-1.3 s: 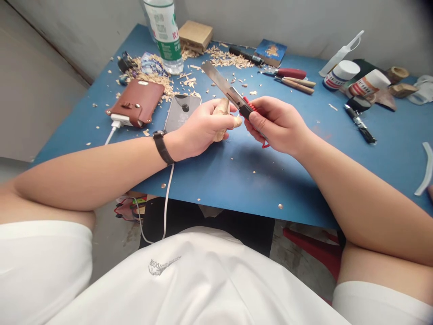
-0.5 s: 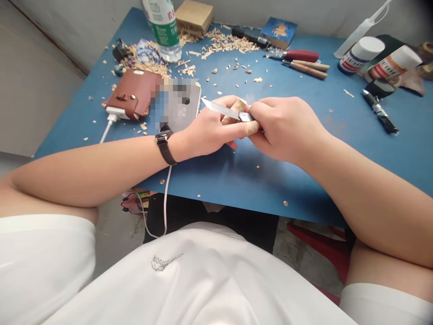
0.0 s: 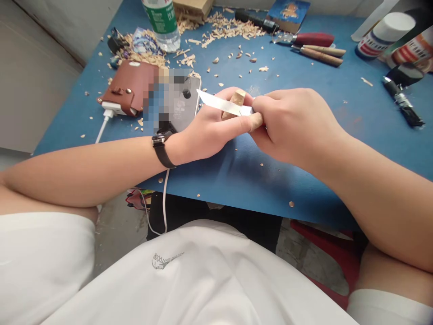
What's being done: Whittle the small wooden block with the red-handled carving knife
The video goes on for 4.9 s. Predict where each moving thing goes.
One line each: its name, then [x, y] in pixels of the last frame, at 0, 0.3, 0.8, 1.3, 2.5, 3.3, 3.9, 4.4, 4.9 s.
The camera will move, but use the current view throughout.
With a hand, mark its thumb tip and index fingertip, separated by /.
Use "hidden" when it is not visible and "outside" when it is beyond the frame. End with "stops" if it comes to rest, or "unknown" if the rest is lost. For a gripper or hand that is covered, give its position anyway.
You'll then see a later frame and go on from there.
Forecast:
small wooden block: [233, 107] [236, 113] [233, 110] [237, 114] [241, 113] [240, 112] [234, 113] [239, 114] [236, 110]
red-handled carving knife: [246, 111] [246, 118] [249, 106] [250, 112] [254, 118] [253, 116] [257, 109] [251, 117] [258, 104]
left hand: [284, 113]/[248, 115] [283, 126]/[245, 124] [289, 90]/[242, 132] [280, 118]/[244, 123] [285, 124]/[233, 122] [289, 122]/[232, 118] [278, 106]/[227, 120] [282, 127]/[237, 122] [265, 108]/[227, 118]
right hand: [248, 123]/[251, 128] [254, 131]/[255, 132] [271, 118]/[261, 123] [268, 121]/[264, 126] [263, 122]/[261, 132] [257, 123]/[261, 132] [267, 118]/[264, 125] [260, 125]/[261, 129] [271, 117]/[265, 124]

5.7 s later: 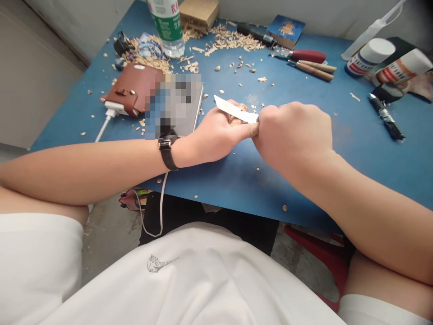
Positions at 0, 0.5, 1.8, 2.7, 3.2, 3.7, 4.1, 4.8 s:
red-handled carving knife: [254, 118] [247, 125] [255, 114] [265, 107] [250, 111] [255, 122] [258, 112] [257, 108]
left hand: [284, 125]/[229, 124] [285, 137]/[236, 127] [283, 116]/[237, 122] [287, 110]/[235, 118] [279, 124]/[246, 112] [290, 127]/[236, 131] [290, 112]/[233, 126] [266, 109]/[239, 128]
right hand: [272, 128]/[261, 136] [244, 135]/[248, 133] [269, 123]/[266, 129] [276, 123]/[266, 133] [256, 122]/[254, 115] [266, 128]/[265, 130] [247, 131]/[254, 124] [286, 131]/[261, 132]

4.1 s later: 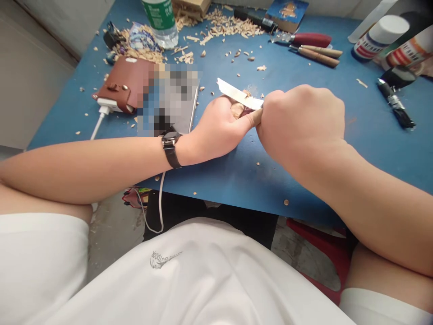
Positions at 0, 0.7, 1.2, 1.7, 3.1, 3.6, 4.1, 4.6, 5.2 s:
small wooden block: [237, 110] [236, 105] [236, 106] [233, 96] [239, 112] [242, 110] [242, 111] [243, 112] [243, 107]
red-handled carving knife: [257, 105] [255, 100] [252, 99] [263, 83] [258, 108] [255, 115] [257, 112] [257, 113] [268, 107]
left hand: [291, 102]/[231, 120] [265, 101]/[237, 122] [280, 99]/[234, 118] [257, 97]/[234, 103] [262, 110]/[236, 119] [265, 121]/[238, 119] [263, 113]/[237, 115] [271, 122]/[236, 119] [280, 112]/[239, 114]
right hand: [246, 125]/[253, 117] [287, 123]/[261, 125] [271, 112]/[259, 115] [262, 98]/[266, 105] [273, 122]/[263, 125] [259, 124]/[258, 130] [276, 123]/[265, 128] [271, 125]/[265, 131] [270, 125]/[267, 132]

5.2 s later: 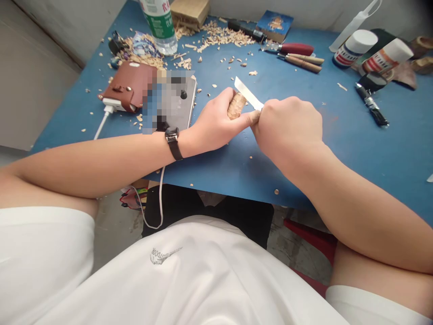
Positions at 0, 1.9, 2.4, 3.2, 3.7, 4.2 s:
small wooden block: [236, 107] [240, 118] [239, 118] [246, 97] [226, 109] [232, 111]
red-handled carving knife: [260, 107] [253, 101] [253, 102] [273, 76] [268, 95] [261, 97]
left hand: [269, 111]/[233, 113] [204, 73]/[187, 66] [284, 60]/[237, 82] [277, 37]/[233, 83] [242, 117]/[251, 118] [244, 128]/[246, 102]
right hand: [262, 123]/[259, 131] [240, 115]/[254, 115] [244, 114]/[255, 115] [251, 94]/[263, 97] [217, 113]/[252, 120] [229, 109]/[253, 115]

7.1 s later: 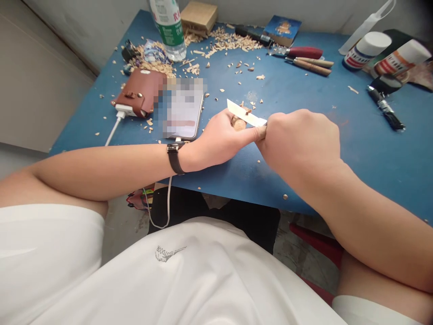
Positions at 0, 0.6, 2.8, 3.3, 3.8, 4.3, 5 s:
small wooden block: [239, 123] [240, 121] [230, 118] stops
red-handled carving knife: [261, 123] [258, 119] [256, 114] [257, 113] [259, 116] [252, 117] [252, 117]
left hand: [279, 121]/[237, 131] [259, 118]/[229, 127] [253, 104]/[241, 113] [260, 98]/[237, 114] [272, 81]/[228, 120] [230, 102]/[237, 105] [242, 112]/[236, 114]
right hand: [257, 140]/[269, 142] [267, 130]/[262, 141] [236, 133]/[248, 132] [230, 116]/[257, 128] [232, 124]/[260, 133] [233, 125]/[246, 135] [248, 120]/[252, 130]

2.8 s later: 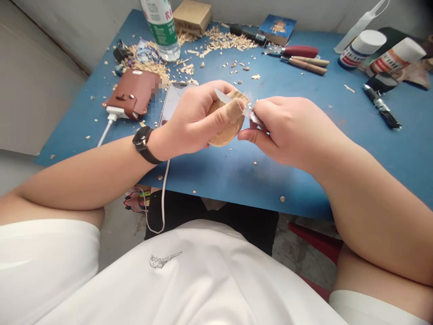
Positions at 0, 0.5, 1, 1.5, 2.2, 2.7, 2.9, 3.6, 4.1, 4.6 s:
left hand: [249, 106]/[237, 115] [256, 99]/[233, 115] [269, 82]/[225, 122] [225, 104]/[233, 106] [238, 114]/[232, 116] [225, 118]/[232, 107] [223, 119]/[224, 110] [220, 112]/[235, 116] [267, 95]/[266, 89] [214, 99]/[239, 105]
right hand: [233, 134]/[246, 134] [226, 118]/[255, 129] [229, 125]/[258, 134] [229, 127]/[244, 136] [246, 121]/[250, 131] [244, 120]/[255, 131] [247, 120]/[257, 130] [235, 132]/[247, 137] [235, 135]/[243, 134] [240, 129]/[246, 134]

